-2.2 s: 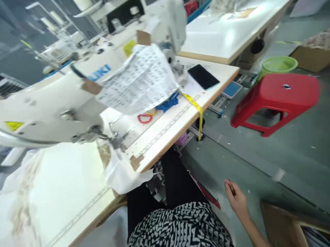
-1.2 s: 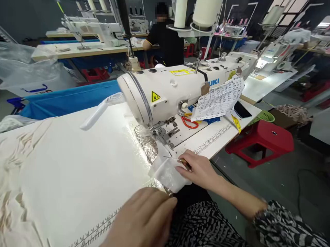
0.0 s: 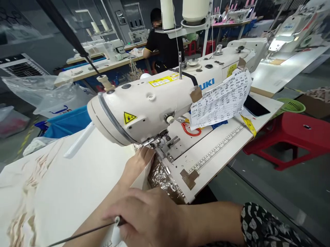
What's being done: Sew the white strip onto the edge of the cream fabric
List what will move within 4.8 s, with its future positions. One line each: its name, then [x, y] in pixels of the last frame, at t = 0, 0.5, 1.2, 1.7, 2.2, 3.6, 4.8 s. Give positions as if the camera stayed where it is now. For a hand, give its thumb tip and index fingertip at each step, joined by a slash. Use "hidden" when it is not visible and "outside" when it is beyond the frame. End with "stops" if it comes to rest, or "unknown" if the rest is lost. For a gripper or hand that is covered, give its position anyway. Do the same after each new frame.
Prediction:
wooden-handled awl: [106, 224] [160, 191] [169, 156] [168, 157] [168, 157] [171, 173] [178, 198]
sheer cream fabric piece: [142, 178] [156, 181] [153, 178] [152, 178] [153, 179] [160, 186] [176, 191]
left hand: [152, 157]/[154, 155] [149, 154]/[150, 156] [151, 154]/[152, 155] [150, 154]/[152, 154] [150, 154]/[151, 155] [147, 159]/[156, 156] [152, 168]/[156, 155]
right hand: [116, 226]/[97, 221] [162, 202]/[160, 191] [169, 166]/[163, 161] [169, 167]/[163, 161] [168, 167]/[163, 161] [177, 178]/[173, 176] [191, 204]/[174, 195]

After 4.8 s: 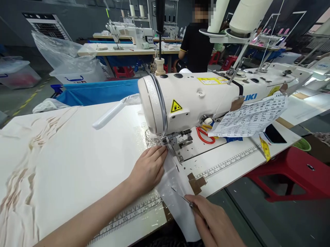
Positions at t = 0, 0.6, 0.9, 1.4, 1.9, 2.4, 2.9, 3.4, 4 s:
wooden-handled awl: [186, 200] [186, 188] [184, 184] [177, 175] [178, 176] [195, 177] [203, 177] [203, 177] [196, 171]
sheer cream fabric piece: [175, 192] [178, 184] [176, 180] [171, 174] [165, 173] [164, 158] [157, 146] [156, 145] [153, 140]
left hand: [163, 162]/[168, 150] [167, 164]/[170, 150] [168, 168]/[171, 153] [165, 163]/[169, 151] [158, 156]/[165, 148] [169, 167]/[171, 155] [167, 170]/[172, 156] [170, 171]/[173, 157] [168, 164]/[169, 150]
right hand: [199, 210]/[184, 196] [194, 197]/[183, 184] [191, 192]/[179, 181] [183, 182]/[173, 173] [176, 182]/[169, 181] [194, 183]/[189, 186] [199, 179]/[192, 177] [198, 178]/[192, 177] [196, 178]/[190, 166]

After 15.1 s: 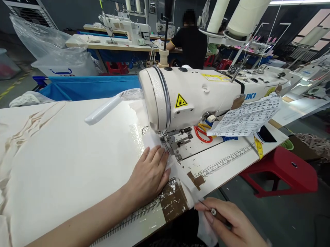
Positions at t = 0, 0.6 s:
wooden-handled awl: [213, 212] [199, 191]
left hand: [169, 168]/[169, 153] [165, 162]/[167, 152]
right hand: [208, 213]/[197, 205] [195, 193]/[183, 185]

